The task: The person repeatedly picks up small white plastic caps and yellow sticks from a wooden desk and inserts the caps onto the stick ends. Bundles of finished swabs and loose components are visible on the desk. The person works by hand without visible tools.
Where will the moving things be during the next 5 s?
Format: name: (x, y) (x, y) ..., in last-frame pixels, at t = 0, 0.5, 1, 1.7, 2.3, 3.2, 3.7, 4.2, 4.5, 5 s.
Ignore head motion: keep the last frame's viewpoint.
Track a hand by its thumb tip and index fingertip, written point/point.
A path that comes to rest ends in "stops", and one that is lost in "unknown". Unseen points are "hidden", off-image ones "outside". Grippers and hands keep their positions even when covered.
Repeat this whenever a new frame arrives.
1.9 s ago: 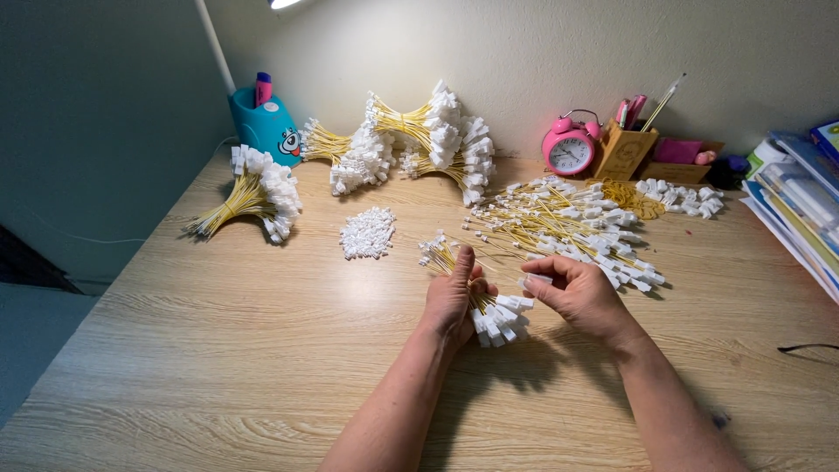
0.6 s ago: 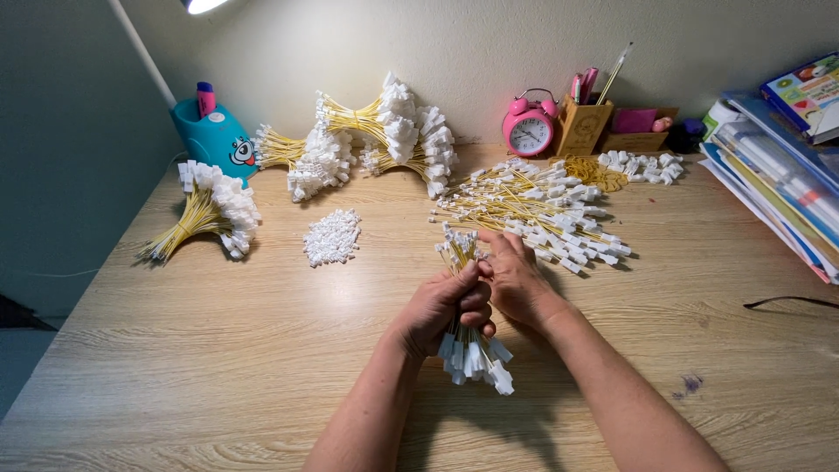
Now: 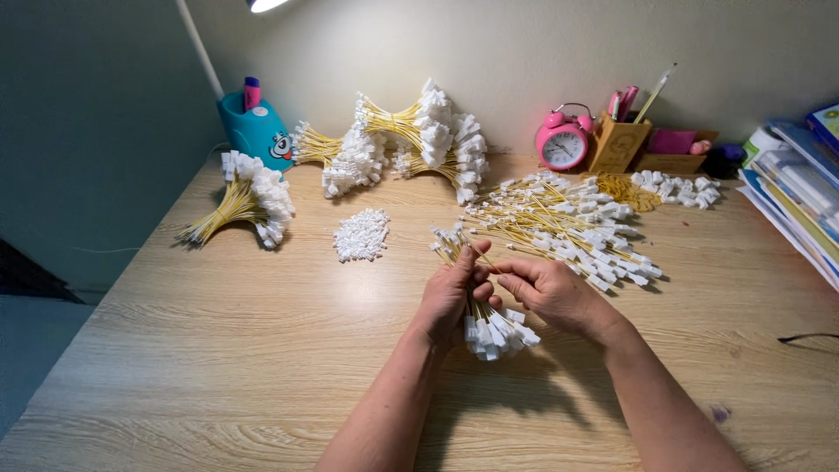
bunch of yellow sticks with white caps: (475, 294) (474, 292) (474, 295) (468, 295) (468, 293) (474, 293) (470, 287) (460, 285) stops
yellow stick with white cap: hidden hidden (513, 253) (515, 258) (499, 293) (495, 274) (497, 281) hidden hidden hidden
left hand: (472, 243)/(489, 243) (461, 248)/(476, 258) (461, 247)/(474, 257) (454, 247)/(467, 255) (458, 245)/(472, 254) (472, 244)/(492, 240) (454, 243)/(475, 247) (444, 241)/(464, 244) stops
right hand: (497, 275)/(481, 272) (551, 259)/(551, 245) (539, 279)/(551, 252) (557, 304)/(550, 277) (514, 305)/(506, 290) (507, 297)/(505, 282) (540, 256)/(536, 254) (529, 285)/(535, 263) (536, 287)/(541, 261) (535, 287)/(530, 272)

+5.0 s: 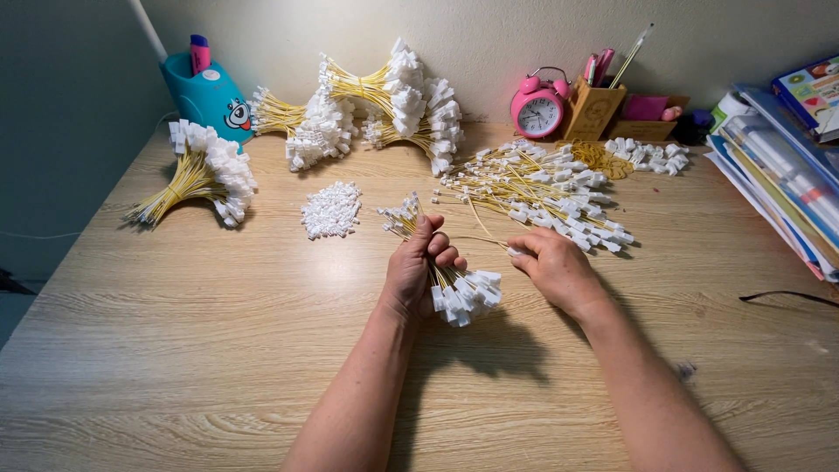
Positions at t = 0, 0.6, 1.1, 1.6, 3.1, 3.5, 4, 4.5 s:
yellow stick with white cap: (485, 229) (461, 240) (463, 248) hidden hidden hidden hidden hidden
yellow stick with white cap: hidden hidden hidden hidden hidden hidden (546, 179) (541, 201)
left hand: (422, 217)/(440, 219) (448, 221)/(456, 227) (428, 214)/(448, 217) (406, 219)/(425, 215) stops
right hand: (513, 260)/(508, 245) (493, 266)/(486, 249) (489, 273)/(482, 255) (523, 219)/(488, 227) (526, 247)/(530, 240) (542, 255)/(535, 242) (563, 215)/(570, 194) (548, 227)/(548, 215)

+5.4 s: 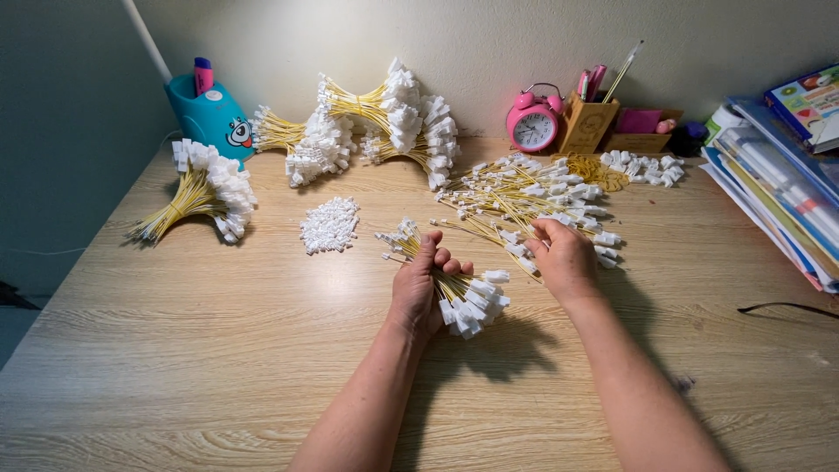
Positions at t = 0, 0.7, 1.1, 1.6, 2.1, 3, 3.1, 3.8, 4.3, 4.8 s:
bunch of yellow sticks with white caps: (444, 279) (441, 277) (440, 277) (430, 273) (430, 277) (428, 273) stops
yellow stick with white cap: (507, 218) (454, 227) (451, 246) hidden hidden hidden hidden hidden hidden hidden
yellow stick with white cap: hidden hidden hidden hidden hidden (479, 221) (452, 216) hidden hidden hidden
left hand: (426, 233)/(440, 235) (441, 230)/(445, 236) (435, 228)/(445, 225) (415, 227)/(428, 225) (416, 231)/(430, 228) (408, 227)/(424, 228) (415, 225)/(430, 224) (405, 228)/(422, 230) stops
right hand: (528, 244)/(531, 224) (482, 254)/(484, 231) (477, 269)/(474, 242) (547, 238)/(532, 230) (531, 249)/(528, 242) (506, 241)/(505, 227) (483, 244)/(485, 234) (539, 239)/(539, 230) (532, 251)/(532, 244) (541, 252)/(543, 248)

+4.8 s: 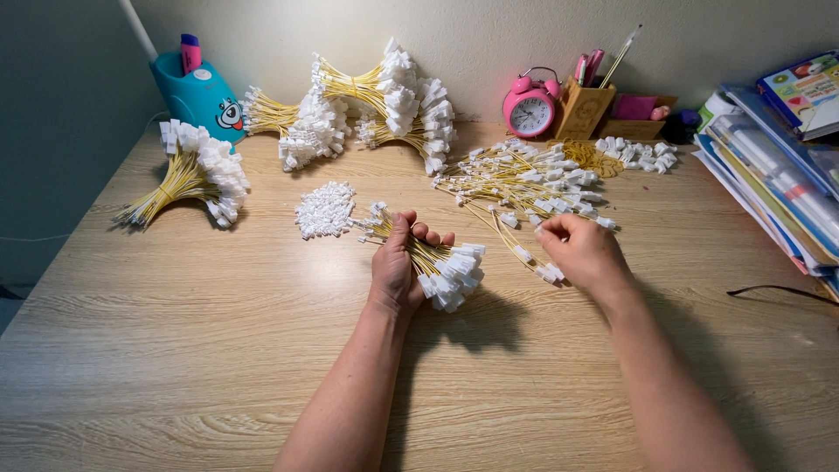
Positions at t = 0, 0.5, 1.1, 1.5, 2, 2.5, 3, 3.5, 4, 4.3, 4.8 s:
bunch of yellow sticks with white caps: (422, 256) (424, 258) (446, 269) (451, 271) (425, 258) (420, 260) (423, 260) (426, 262) (429, 263) (430, 264) (436, 265)
yellow stick with white cap: (513, 249) (502, 246) (479, 240) (479, 255) hidden hidden hidden hidden hidden hidden hidden
yellow stick with white cap: hidden hidden hidden hidden (494, 230) (494, 230) (494, 230) (491, 223) (526, 212) (541, 221) (532, 187)
left hand: (396, 214)/(413, 215) (400, 212)/(416, 216) (450, 219)/(457, 220) (448, 218)/(463, 225) (400, 214)/(419, 218) (397, 214)/(415, 216) (399, 214)/(417, 218) (404, 215)/(421, 218) (411, 215)/(427, 220) (415, 216)/(427, 222) (421, 219)/(438, 223)
right hand: (538, 239)/(539, 235) (530, 273)/(539, 270) (506, 271)/(506, 264) (504, 277)/(505, 269) (544, 284)/(553, 264) (581, 253)/(575, 252) (522, 242)/(527, 238) (520, 248)/(522, 240) (554, 232)/(559, 223) (583, 246)/(577, 235) (567, 235)/(560, 223)

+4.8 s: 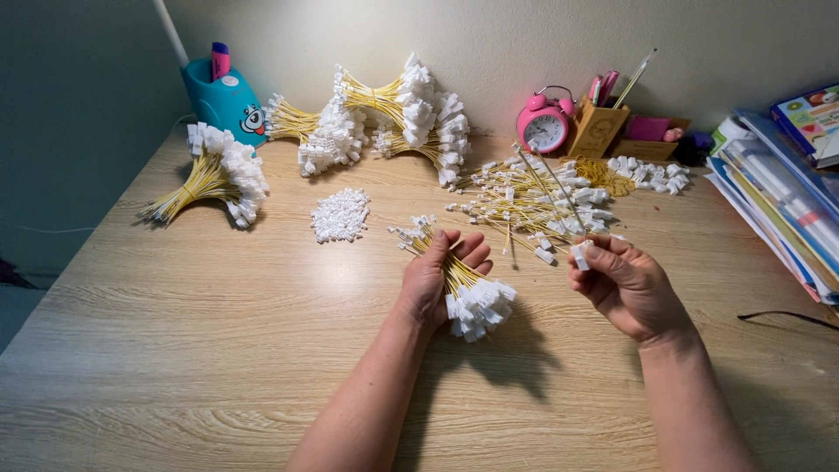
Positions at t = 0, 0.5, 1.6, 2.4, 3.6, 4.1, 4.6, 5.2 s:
yellow stick with white cap: (553, 203) (486, 255) hidden hidden hidden hidden hidden hidden
few yellow sticks with white caps: hidden hidden hidden hidden hidden (534, 186) (484, 239) (481, 257)
left hand: (441, 229)/(458, 234) (444, 229)/(463, 226) (425, 230)/(442, 230) (424, 232)/(440, 230) (427, 232)/(444, 232) (430, 232)/(447, 232) (458, 228)/(463, 239) (460, 231)/(469, 231)
right hand: (587, 252)/(580, 240) (512, 282)/(515, 272) (587, 234)/(580, 228) (608, 256)/(603, 249) (580, 225)/(585, 222) (587, 224)/(592, 233) (493, 253)/(495, 260) (495, 278)/(497, 283)

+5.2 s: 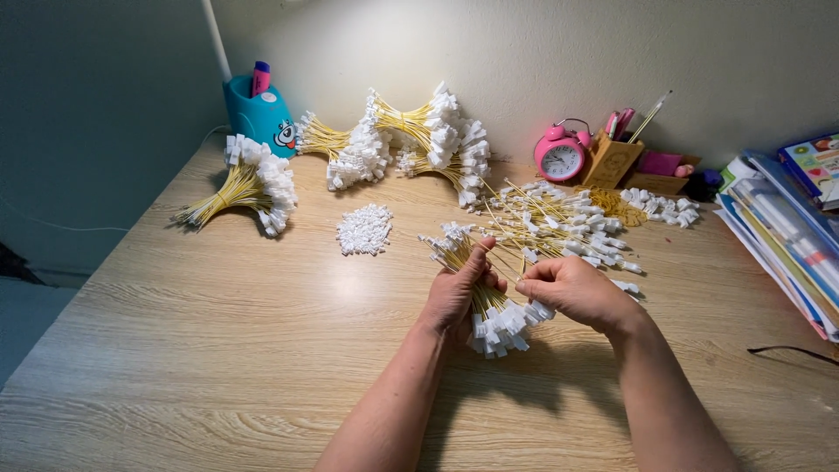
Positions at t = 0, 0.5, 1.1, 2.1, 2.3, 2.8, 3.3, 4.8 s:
yellow stick with white cap: hidden hidden hidden (554, 184) (530, 195) (540, 195) (489, 246) hidden
left hand: (487, 245)/(494, 246) (468, 242)/(485, 249) (447, 236)/(465, 237) (448, 240)/(466, 240) (447, 239)/(465, 240) (450, 236)/(466, 240) (475, 242)/(479, 250) (460, 236)/(473, 244)
right hand: (519, 294)/(520, 299) (533, 282)/(532, 291) (524, 231)/(532, 227) (568, 219)/(573, 218) (557, 220)/(561, 217) (551, 219)/(555, 213) (516, 267)/(515, 257) (564, 289)/(577, 271)

